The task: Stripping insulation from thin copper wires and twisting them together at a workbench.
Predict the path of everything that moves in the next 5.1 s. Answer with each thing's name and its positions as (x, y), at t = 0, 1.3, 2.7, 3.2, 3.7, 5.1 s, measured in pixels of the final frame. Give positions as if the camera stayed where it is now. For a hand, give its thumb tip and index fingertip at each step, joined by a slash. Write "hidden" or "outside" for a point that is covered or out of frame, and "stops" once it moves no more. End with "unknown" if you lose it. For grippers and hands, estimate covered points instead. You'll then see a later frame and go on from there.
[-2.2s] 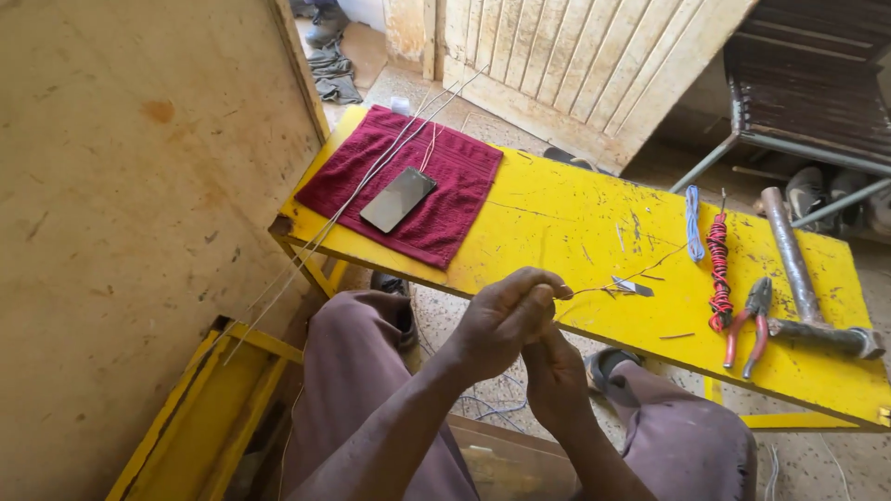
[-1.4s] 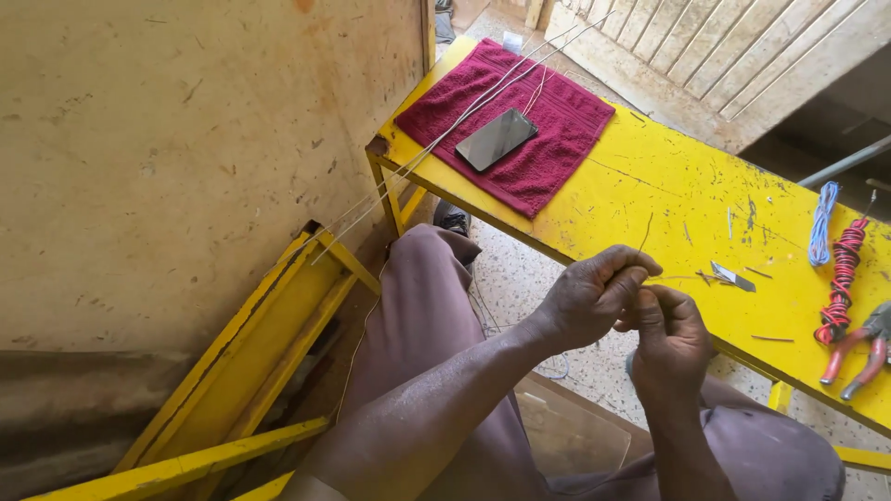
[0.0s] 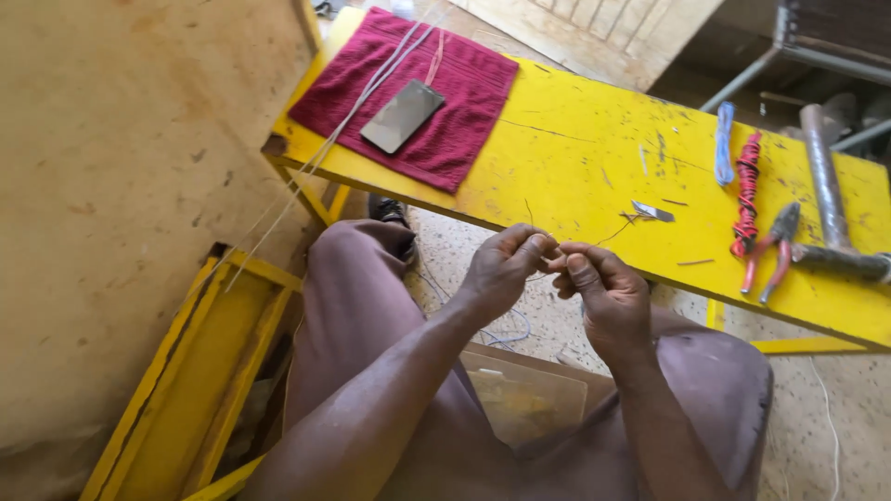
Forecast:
thin twisted copper wire strands: (554, 260) (551, 247) (539, 255) (523, 262) (526, 267) (526, 269)
left hand: (542, 236)/(555, 244) (545, 221)/(562, 223) (538, 243)/(556, 226) (519, 215)/(526, 207) (537, 246)/(553, 242) (531, 254)/(534, 248)
right hand: (577, 257)/(571, 244) (537, 262)/(537, 255) (529, 257)/(507, 268) (520, 273)/(504, 278) (515, 283)/(495, 284) (523, 273)/(504, 278)

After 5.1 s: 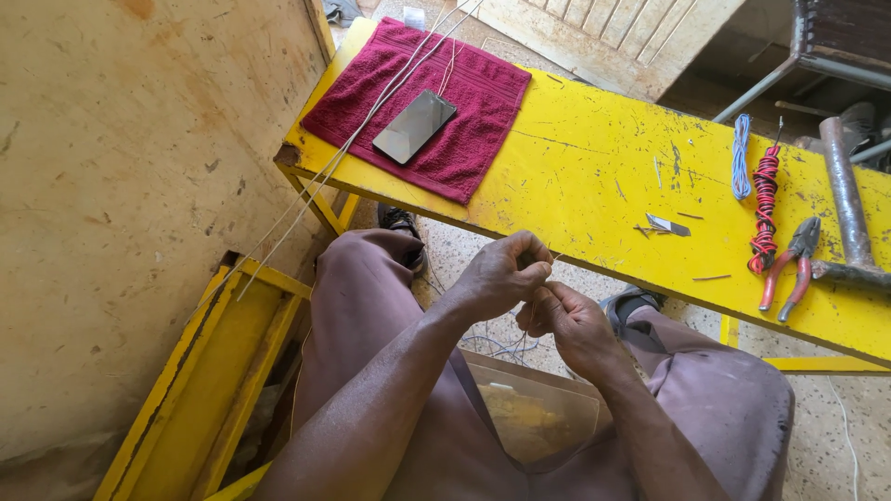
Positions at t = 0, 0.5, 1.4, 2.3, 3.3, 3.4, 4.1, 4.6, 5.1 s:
left hand: (546, 269)/(549, 263) (550, 247)/(556, 254) (544, 267)/(552, 256) (557, 254)/(563, 256) (538, 283)/(553, 281) (539, 285)/(552, 284) (545, 271)/(537, 295) (545, 269)/(553, 269) (539, 249)/(532, 296)
right hand: (537, 288)/(517, 292) (540, 288)/(525, 288) (541, 299)/(522, 301) (554, 293)/(533, 290) (541, 305)/(523, 305) (542, 306)/(524, 307) (555, 286)/(538, 278) (560, 296)/(538, 275) (559, 283)/(540, 271)

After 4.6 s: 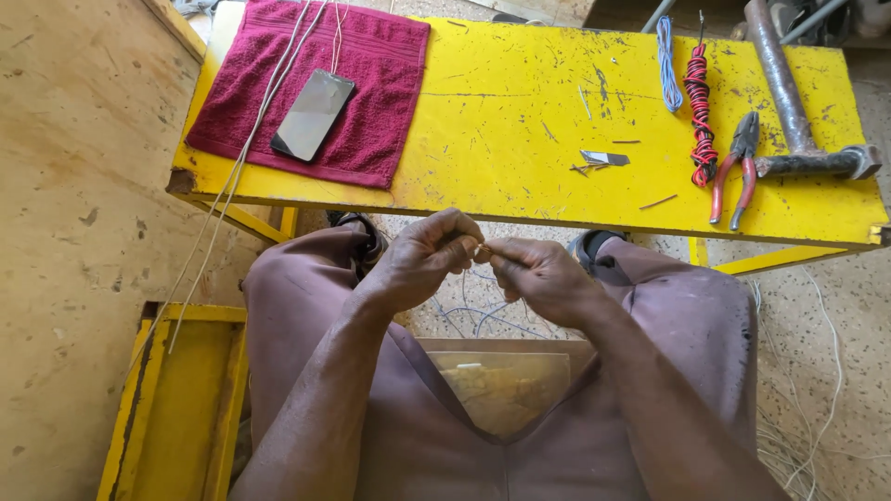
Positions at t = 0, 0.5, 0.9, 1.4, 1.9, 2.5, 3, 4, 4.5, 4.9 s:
thin twisted copper wire strands: (479, 249) (479, 247) (493, 252) (505, 238) (500, 263) (489, 236) (511, 259) (472, 238) (491, 241) (481, 225)
left hand: (474, 240)/(484, 237) (467, 219)/(472, 269) (487, 247)/(485, 264) (498, 242)/(502, 228) (492, 252)/(508, 257) (483, 225)/(486, 232) (521, 248)/(521, 265) (469, 233)/(472, 248) (485, 216)/(489, 233) (482, 200)/(474, 220)
right hand: (500, 262)/(473, 246) (495, 250)/(474, 241) (504, 249)/(480, 248) (518, 238)/(496, 233) (511, 268)/(484, 265) (501, 247)/(479, 241) (530, 275)/(504, 276) (489, 248)/(473, 242) (508, 254)/(489, 261) (492, 235)/(476, 231)

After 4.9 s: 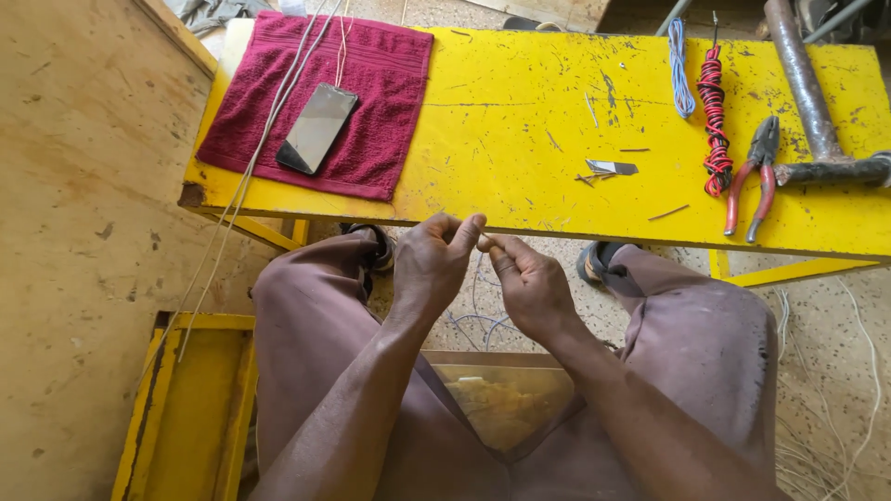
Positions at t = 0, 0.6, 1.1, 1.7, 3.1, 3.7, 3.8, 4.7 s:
thin twisted copper wire strands: (482, 241) (491, 245) (507, 232) (518, 223) (518, 220) (508, 227) (503, 235) (502, 239)
short folded orange and white wire: (341, 54) (341, 54) (341, 54) (354, 40) (515, 214) hidden hidden hidden
left hand: (483, 217)/(476, 236) (476, 190)/(470, 213) (332, 68)/(321, 70) (342, 71)/(329, 69) (531, 262)/(532, 268) (498, 215)/(497, 220) (502, 217)/(504, 220) (488, 219)/(504, 222)
right hand: (493, 252)/(477, 247) (499, 243)/(478, 246) (516, 241)/(498, 254) (513, 233)/(499, 250) (522, 226)/(505, 224) (516, 236)/(497, 242) (508, 239)/(491, 244) (523, 252)/(499, 260)

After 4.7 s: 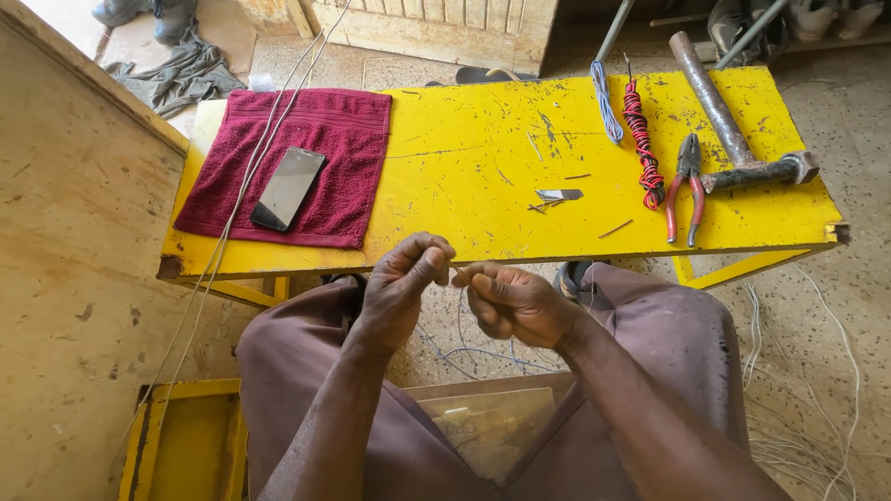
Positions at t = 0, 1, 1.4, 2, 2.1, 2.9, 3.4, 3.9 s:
thin twisted copper wire strands: (455, 269) (457, 273) (453, 285) (444, 290) (441, 294) (438, 278) (442, 295) (422, 288)
left hand: (439, 252)/(455, 253) (409, 236)/(419, 236) (417, 244)/(430, 244) (416, 237)/(427, 239) (410, 235)/(421, 238) (387, 230)/(399, 231) (422, 246)/(431, 253) (377, 224)/(389, 226)
right hand: (477, 278)/(457, 288) (477, 279)/(463, 275) (470, 277)/(459, 290) (459, 290)/(441, 309) (457, 308)/(435, 311) (465, 274)/(443, 293) (444, 274)/(459, 292) (426, 317)/(426, 321)

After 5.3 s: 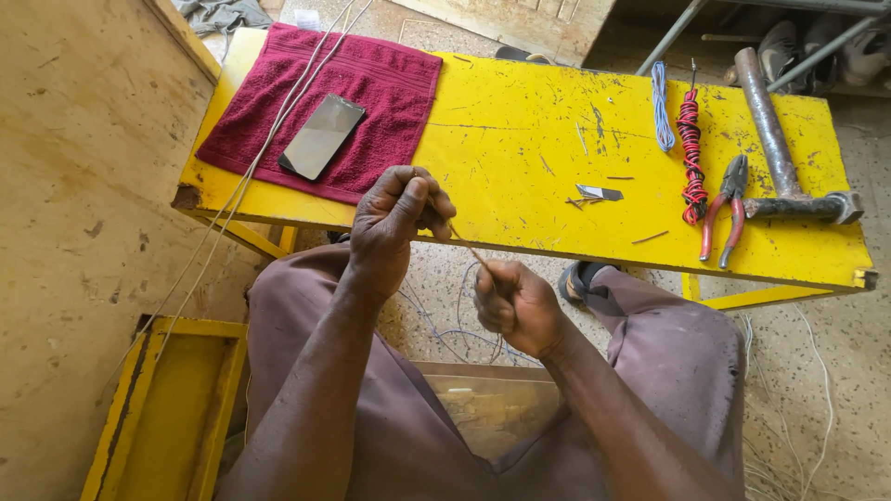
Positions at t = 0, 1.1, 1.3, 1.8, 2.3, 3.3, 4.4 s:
thin twisted copper wire strands: (471, 250) (570, 209) (589, 209) (590, 207) (590, 221) stops
left hand: (418, 184)/(433, 188) (490, 250)/(507, 248) (508, 251)/(519, 252) (528, 247)/(535, 251) (531, 262)/(527, 259) (523, 269)/(521, 254) (523, 279)/(521, 281)
right hand: (496, 266)/(483, 287) (546, 229)/(529, 228) (574, 227)/(556, 227) (574, 232)/(567, 213) (557, 240)/(551, 229) (557, 250)/(557, 239) (564, 243)/(563, 232)

